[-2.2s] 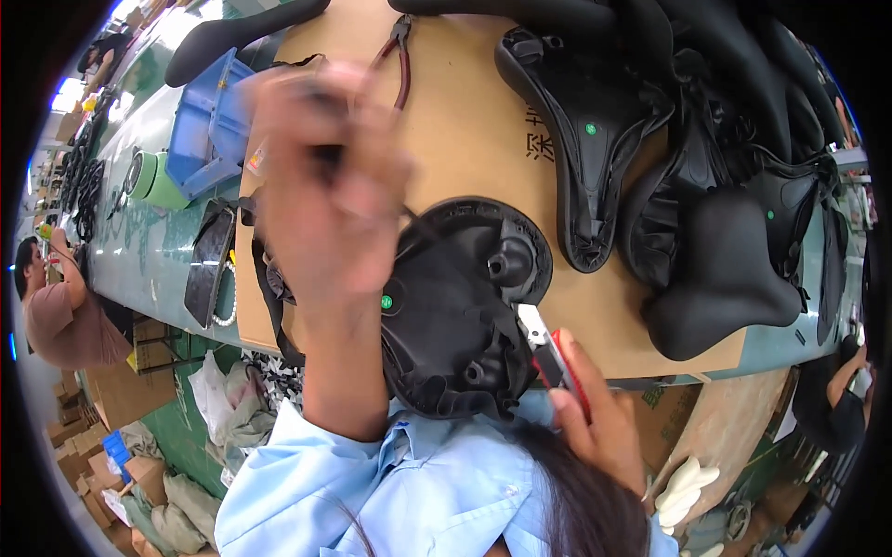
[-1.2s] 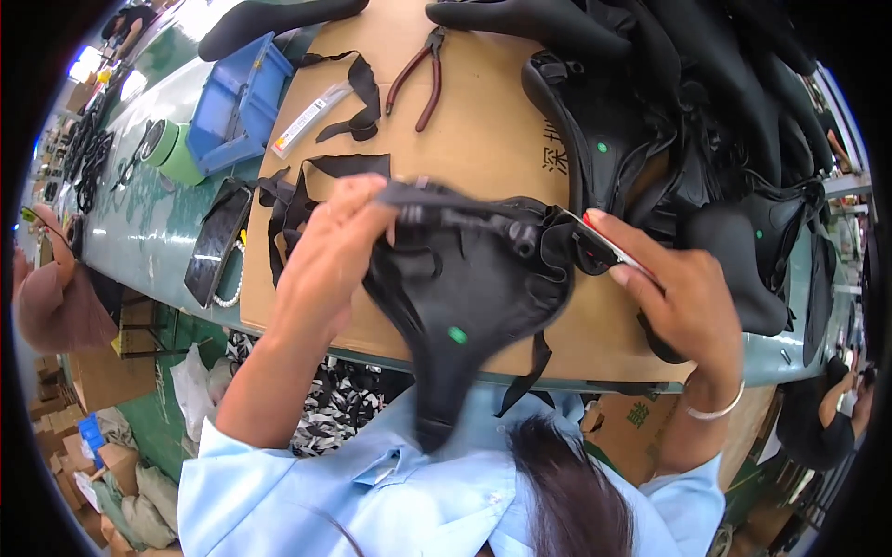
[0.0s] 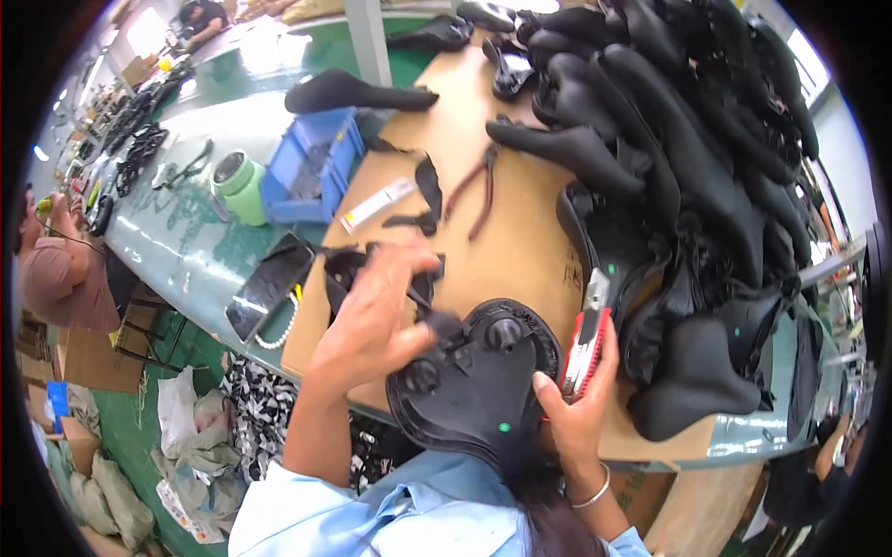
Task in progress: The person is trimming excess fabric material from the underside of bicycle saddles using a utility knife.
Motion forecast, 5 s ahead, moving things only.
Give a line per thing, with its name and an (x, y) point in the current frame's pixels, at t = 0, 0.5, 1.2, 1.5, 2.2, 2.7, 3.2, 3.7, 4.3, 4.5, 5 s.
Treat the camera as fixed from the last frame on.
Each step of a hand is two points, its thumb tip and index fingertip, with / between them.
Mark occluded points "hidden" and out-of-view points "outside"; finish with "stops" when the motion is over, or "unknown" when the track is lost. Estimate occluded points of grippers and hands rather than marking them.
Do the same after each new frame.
red utility knife: (585, 341) (671, 331) (567, 398) (561, 380) (593, 345) (573, 350) (575, 336) (575, 381) (582, 420) (564, 463) (572, 428)
black bicycle saddle with green sticker: (477, 390) (427, 26) (425, 26) (425, 26) hidden hidden hidden hidden hidden hidden hidden
black bicycle saddle: (510, 70) (510, 70) (504, 54) (452, 24) (502, 312) (497, 303) (493, 297) (499, 297) (506, 299) (520, 319) (515, 312)
black fabric strip: (436, 323) (444, 83) (501, 423) stops
left hand: (430, 321)/(434, 271) (384, 48)/(402, 45) (508, 88)/(495, 70) (446, 43)/(424, 42) (532, 464)/(541, 438) (539, 350)/(524, 348) (553, 340)/(534, 347) (532, 349)/(514, 352) (547, 349)/(539, 347) (505, 280)/(499, 281) (517, 375)/(513, 364)
right hand: (539, 378)/(608, 319) (639, 334)/(671, 304) (537, 408)/(554, 387) (539, 397)/(554, 375) (574, 368)/(586, 341) (542, 390)/(574, 346) (553, 359)/(573, 332) (590, 406)/(589, 359) (594, 450)/(595, 400) (575, 486)/(586, 442) (581, 453)/(585, 417)

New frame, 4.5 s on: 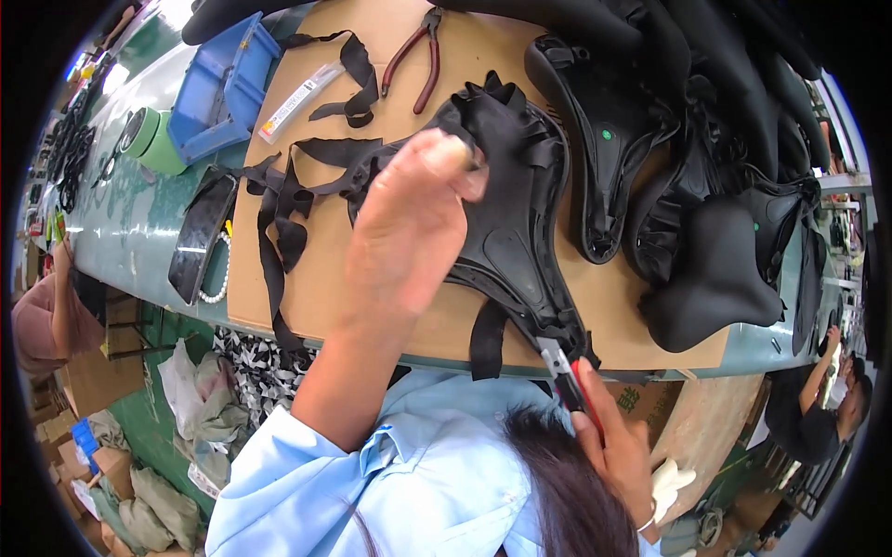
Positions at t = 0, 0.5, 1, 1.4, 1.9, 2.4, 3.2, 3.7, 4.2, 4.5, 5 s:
red utility knife: (570, 387) (577, 346) (628, 346) (578, 364) (491, 412) (587, 268) (615, 309) (592, 351) (593, 357) (581, 259) (579, 290)
black bicycle saddle: (495, 209) (488, 201) (489, 197) (460, 258) (469, 280) (420, 279) (459, 246) (469, 249) (488, 255) (412, 192) (474, 234)
black fabric strip: hidden hidden hidden hidden hidden hidden hidden (543, 289) (500, 277) (514, 245) (554, 160)
left hand: (462, 153)/(454, 158) (502, 284)/(495, 270) (502, 263)/(492, 255) (526, 282)/(517, 272) (548, 229)/(542, 227) (312, 201)/(317, 193) (542, 287)/(523, 280) (514, 281)/(499, 302) (447, 244)/(452, 282) (527, 250)/(496, 257) (563, 135)/(548, 158)
right hand: (585, 414)/(595, 361) (590, 375)/(594, 334) (650, 377)/(598, 327) (587, 372)/(593, 313) (499, 441)/(495, 361) (538, 321)/(541, 286) (627, 346)/(633, 288) (616, 393)/(609, 335) (608, 405)/(605, 346) (611, 299)/(601, 244) (575, 334)/(597, 272)

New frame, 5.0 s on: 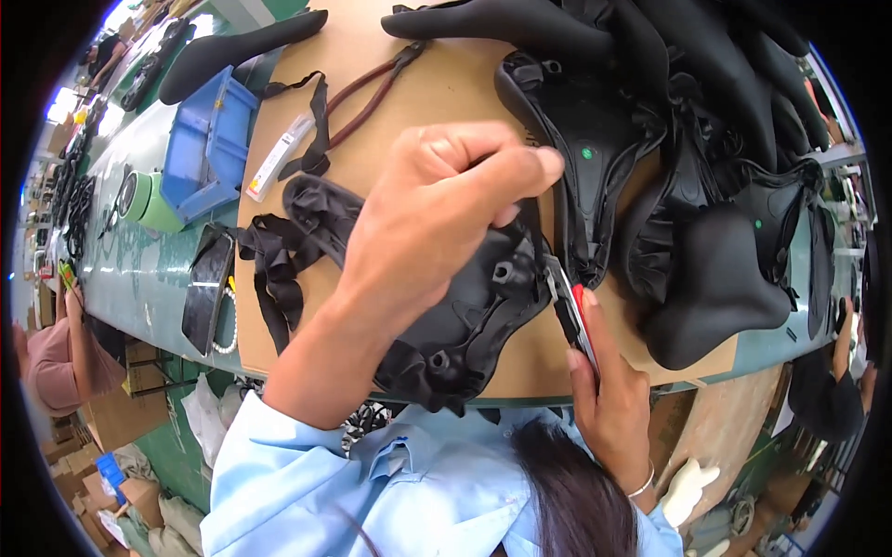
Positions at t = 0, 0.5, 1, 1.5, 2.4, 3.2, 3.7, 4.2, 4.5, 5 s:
red utility knife: (574, 320) (576, 302) (573, 319) (556, 377) (558, 282) (569, 260) (710, 261) (638, 271) (615, 271) (604, 308)
black bicycle saddle: (453, 292) (450, 315) (428, 297) (416, 291) (406, 345) (448, 335) outside outside outside outside
black fabric strip: (527, 209) (519, 224) (495, 244) (468, 221) (435, 200) (283, 202) (253, 82) (430, 179) (396, 276) (396, 276)
left hand: (534, 181)/(521, 207) (493, 223)/(481, 204) (497, 248)/(464, 240) (421, 134)/(398, 173) (428, 166)/(383, 193) (320, 238)/(269, 189) outside (358, 243)/(411, 200) (402, 43)/outside outside
right hand: (573, 363)/(591, 302) (578, 331)/(588, 269) (597, 346)/(577, 288) (555, 408)/(565, 350) (602, 318)/(564, 255) (516, 316)/(584, 227) (677, 267)/(718, 212) (608, 290)/(628, 263) (579, 294)/(597, 262) (569, 310)/(592, 288)

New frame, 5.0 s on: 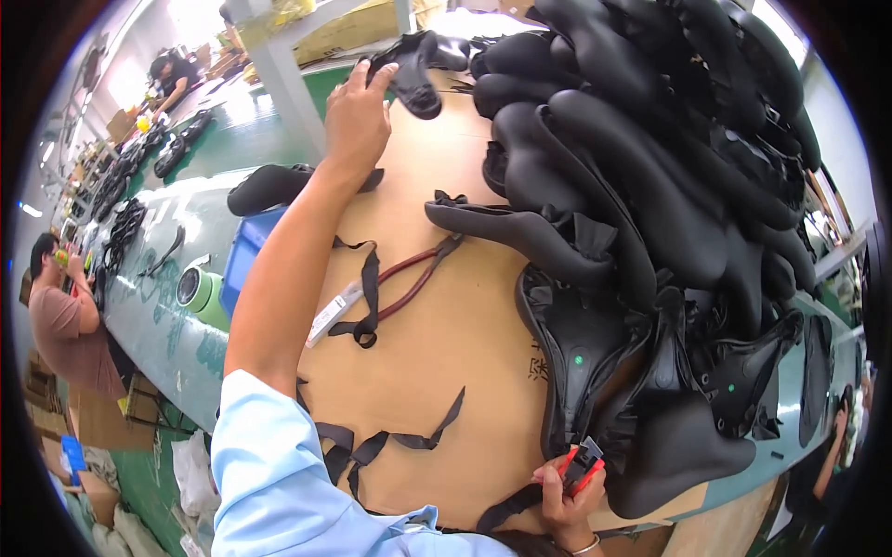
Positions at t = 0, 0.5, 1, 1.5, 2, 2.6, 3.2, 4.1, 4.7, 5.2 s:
red utility knife: (578, 468) (576, 460) (578, 449) (569, 482) (558, 491) (554, 509) (554, 533) (549, 509) (541, 512) (508, 546)
black bicycle saddle: (415, 70) (398, 107) (398, 107) hidden hidden hidden hidden hidden hidden hidden
black bicycle saddle with green sticker: (581, 351) (583, 351) (490, 428) (482, 433) (471, 434) (476, 407) (475, 424) (485, 418) (445, 451) (436, 467)
black fabric strip: (415, 439) (415, 439) (315, 454) (331, 442) stops
left hand: (383, 94)/(388, 69) (554, 303)/(534, 299) (422, 446)/(384, 424) (520, 439)/(509, 436) (511, 470)/(502, 468) (533, 476)/(512, 473) (537, 456)/(505, 471) (494, 456)/(493, 447) (510, 436)/(502, 428) (499, 436)/(500, 430)
right hand: (550, 468)/(571, 452) (549, 477)/(576, 453) (557, 469)/(573, 447) (567, 495)/(589, 463) (558, 515)/(557, 476) (570, 537)/(569, 500) (559, 553)/(570, 517) (563, 529)/(532, 497) (546, 516)/(552, 473) (513, 556)/(516, 508)

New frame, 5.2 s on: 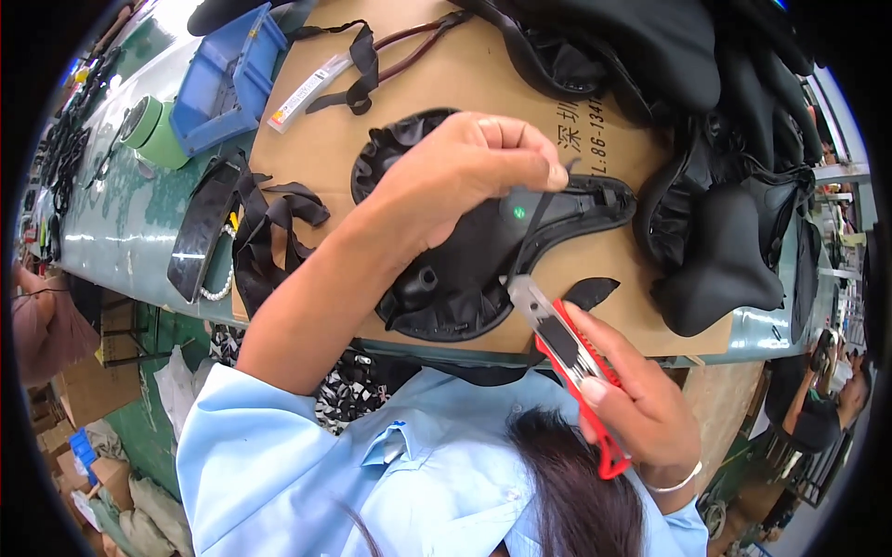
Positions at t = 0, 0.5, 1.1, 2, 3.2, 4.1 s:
red utility knife: (573, 369) (607, 189) (610, 283) (600, 259) (612, 271) (593, 236)
black bicycle saddle with green sticker: (474, 234) (498, 265) (479, 267) (438, 251) (452, 209) (478, 315)
black fabric strip: hidden hidden (562, 268) (560, 222) (557, 204) (493, 137)
left hand: (560, 181)/(555, 179) (445, 222)/(427, 202) (555, 281)/(526, 288) (558, 212)/(524, 215) (535, 203)/(535, 183) (451, 70)/(467, 183)
right hand: (588, 381)/(572, 313) (581, 218)/(582, 198) (655, 325)/(633, 267) (608, 299)/(613, 243) (611, 297)/(605, 242) (635, 270)/(606, 222)

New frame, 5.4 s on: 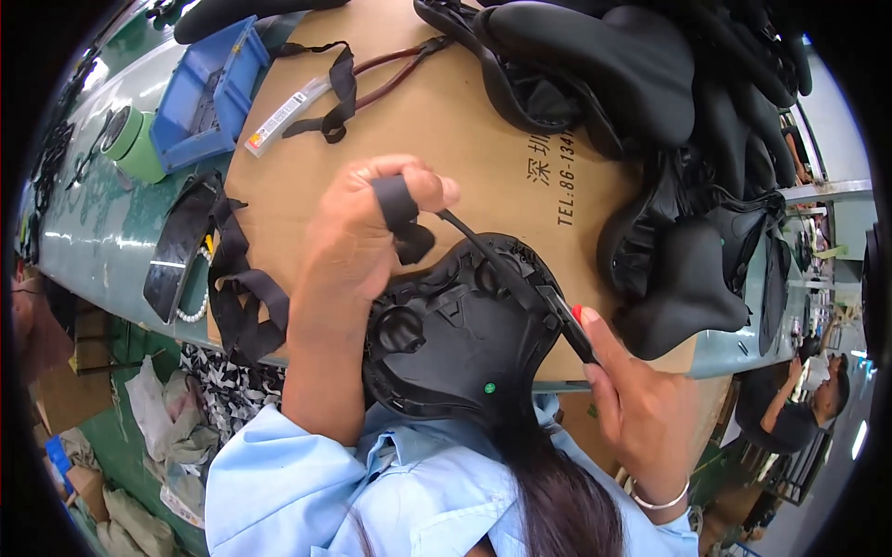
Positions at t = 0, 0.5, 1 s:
red utility knife: (574, 330) (588, 385) (738, 265)
black bicycle saddle with green sticker: (467, 345) (451, 350) (419, 186)
black fabric strip: (411, 216) (275, 199) (246, 152)
left hand: (459, 205)/(431, 233) (265, 161)/(260, 158) (349, 63)/(405, 57)
right hand: (602, 375)/(594, 316) (572, 408)/(609, 349) (723, 282)/(743, 218)

